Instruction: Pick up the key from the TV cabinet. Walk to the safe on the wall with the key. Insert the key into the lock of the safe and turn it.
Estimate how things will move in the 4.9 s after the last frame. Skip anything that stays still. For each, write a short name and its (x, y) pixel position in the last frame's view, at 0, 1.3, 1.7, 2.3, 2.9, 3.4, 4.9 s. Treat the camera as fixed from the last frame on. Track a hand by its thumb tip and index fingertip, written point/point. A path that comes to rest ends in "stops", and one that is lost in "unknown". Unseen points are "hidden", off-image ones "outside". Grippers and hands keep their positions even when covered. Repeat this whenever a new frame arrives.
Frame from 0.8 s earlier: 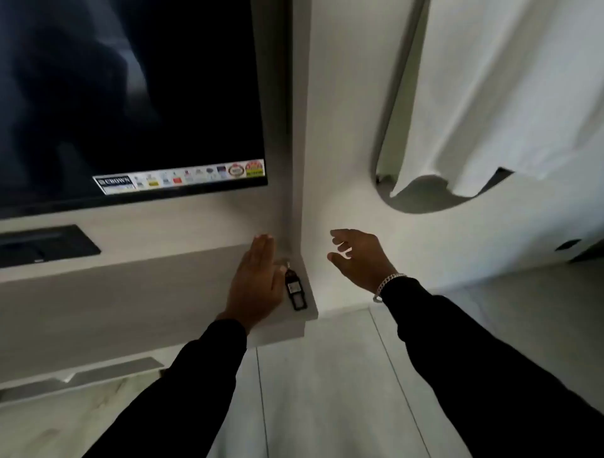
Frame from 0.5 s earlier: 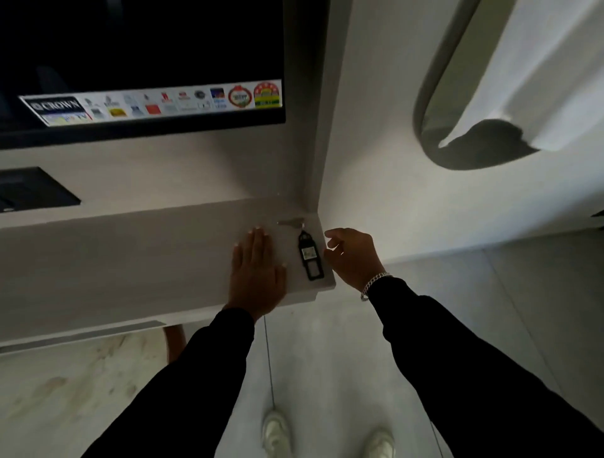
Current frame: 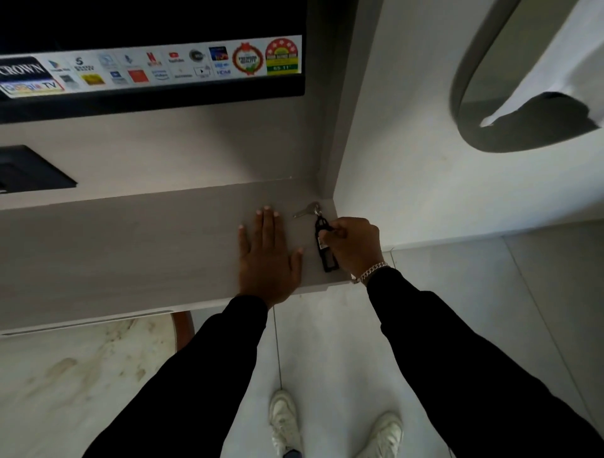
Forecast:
key with black tag: (325, 240) outside outside outside outside outside outside
left hand: (299, 247)/(275, 218) outside outside outside outside outside outside
right hand: (322, 234)/(332, 244) outside outside outside outside outside outside

